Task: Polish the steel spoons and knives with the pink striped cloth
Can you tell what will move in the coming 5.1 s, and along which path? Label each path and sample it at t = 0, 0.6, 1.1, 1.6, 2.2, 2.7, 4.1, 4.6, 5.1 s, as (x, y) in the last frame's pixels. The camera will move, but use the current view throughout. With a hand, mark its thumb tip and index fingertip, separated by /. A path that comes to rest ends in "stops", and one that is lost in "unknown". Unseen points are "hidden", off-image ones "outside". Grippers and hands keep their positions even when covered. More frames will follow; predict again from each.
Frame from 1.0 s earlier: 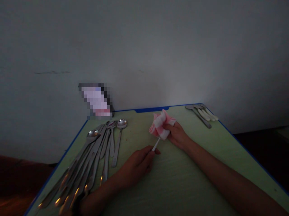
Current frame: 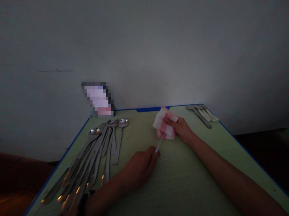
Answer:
pink and white striped cloth: (164, 123) (165, 124) (164, 126) (164, 124) (166, 122) (157, 131) (163, 120) (158, 130) (167, 117)
left hand: (158, 155)/(160, 158) (155, 151)/(159, 153) (156, 150)/(159, 151) (157, 152)/(160, 156) stops
right hand: (166, 121)/(164, 120) (171, 121)/(168, 120) (169, 125)/(166, 121) (169, 118)/(165, 123) (169, 118)/(167, 117) (164, 127)/(160, 135) (171, 116)/(166, 119) (167, 126)/(161, 137) (174, 114)/(174, 125)

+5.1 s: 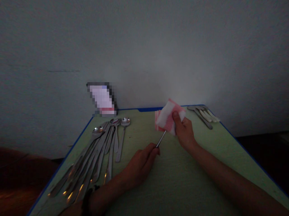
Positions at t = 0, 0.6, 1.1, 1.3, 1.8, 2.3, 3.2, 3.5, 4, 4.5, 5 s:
pink and white striped cloth: (168, 117) (169, 118) (163, 131) (163, 140) (177, 132) (177, 131) (165, 132) (170, 134) (168, 145) (187, 135) (171, 146)
long steel spoon: (160, 140) (162, 140) (139, 109) (142, 109) (148, 110) (152, 117) (152, 117) (151, 109) (144, 118) (154, 114) (145, 118)
left hand: (157, 149)/(159, 155) (157, 145)/(160, 153) (150, 106)/(146, 110) (149, 108)/(150, 118) (132, 98)/(135, 115) (152, 127)/(153, 118) (151, 113)/(143, 124) (149, 107)/(143, 119) (149, 117)/(148, 126) (137, 118)/(133, 121) (146, 121)/(138, 127)
right hand: (175, 114)/(175, 125) (175, 113)/(172, 125) (155, 116)/(155, 121) (152, 117)/(154, 125) (166, 111)/(166, 119) (166, 114)/(170, 120) (165, 112)/(162, 115) (161, 105)/(155, 110) (151, 116)/(154, 123) (168, 111)/(170, 119) (150, 116)/(156, 125)

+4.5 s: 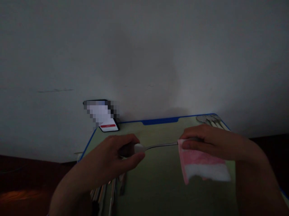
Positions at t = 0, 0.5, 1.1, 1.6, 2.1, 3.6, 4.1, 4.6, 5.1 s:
pink and white striped cloth: (202, 163) (183, 174) (180, 154) (191, 124) (161, 116) (167, 178) stops
long steel spoon: (165, 145) (154, 150) (145, 124) (129, 126) (148, 158) (213, 133) (213, 126) (213, 127) (207, 133)
left hand: (144, 153)/(139, 153) (156, 157)/(146, 159) (136, 122)/(137, 116) (124, 113)/(133, 116) (160, 134)/(162, 144) (194, 146)/(193, 144) (185, 147)/(187, 143) stops
right hand: (184, 146)/(184, 150) (160, 152)/(167, 158) (168, 133)/(172, 141) (190, 108)/(188, 117) (173, 109)/(163, 111) (226, 147)/(213, 141) (221, 130)/(215, 127) (220, 135)/(214, 129) (216, 139)/(214, 134)

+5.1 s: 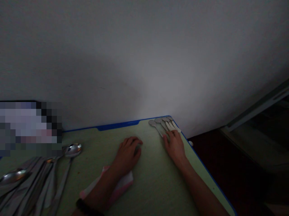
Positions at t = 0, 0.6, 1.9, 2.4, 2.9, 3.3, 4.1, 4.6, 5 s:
left hand: (139, 149)/(143, 145) (162, 134)/(156, 123) (162, 134)/(158, 122) (163, 134)/(162, 124) (162, 134)/(159, 122) (158, 134)/(155, 120) (160, 131)/(161, 121) stops
right hand: (166, 137)/(166, 133) (173, 139)/(172, 136) (172, 138)/(171, 140) (172, 139)/(171, 135) stops

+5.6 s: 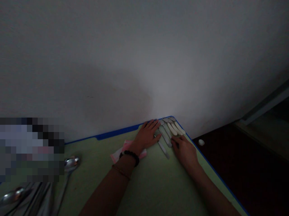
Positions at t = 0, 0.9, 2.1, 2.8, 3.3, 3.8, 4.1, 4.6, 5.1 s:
pink and white striped cloth: (125, 151) (125, 151) (111, 178) (103, 177) (120, 180) (110, 189) (108, 180) (117, 175) (127, 166)
long steel spoon: (65, 186) (65, 186) (65, 186) (61, 198) (100, 185) (96, 178) (83, 199) (86, 192) (88, 185)
left hand: (160, 135)/(162, 124) (156, 130)/(152, 126) (108, 177)/(114, 164) (64, 197)/(61, 197) (92, 196)/(93, 192) (93, 190)/(97, 186) (77, 210)/(79, 209) (85, 195)/(88, 196) (105, 169)/(107, 161)
right hand: (173, 141)/(172, 138) (174, 141)/(173, 135) (139, 168)/(134, 158) (123, 167)/(127, 158) (132, 162)/(138, 162) (131, 170)/(129, 166) (128, 160)/(127, 159) (126, 165)/(128, 155) (164, 140)/(164, 137)

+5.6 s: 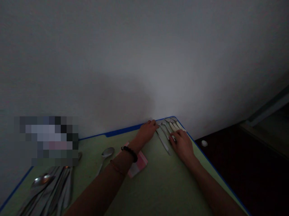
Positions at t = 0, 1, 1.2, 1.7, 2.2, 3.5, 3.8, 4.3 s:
left hand: (155, 129)/(158, 129) (163, 126)/(164, 127) (163, 127)/(164, 127) (168, 126)/(168, 130) (170, 130)/(169, 128) (168, 126)/(164, 129) (168, 126)/(164, 129) (164, 126)/(162, 128)

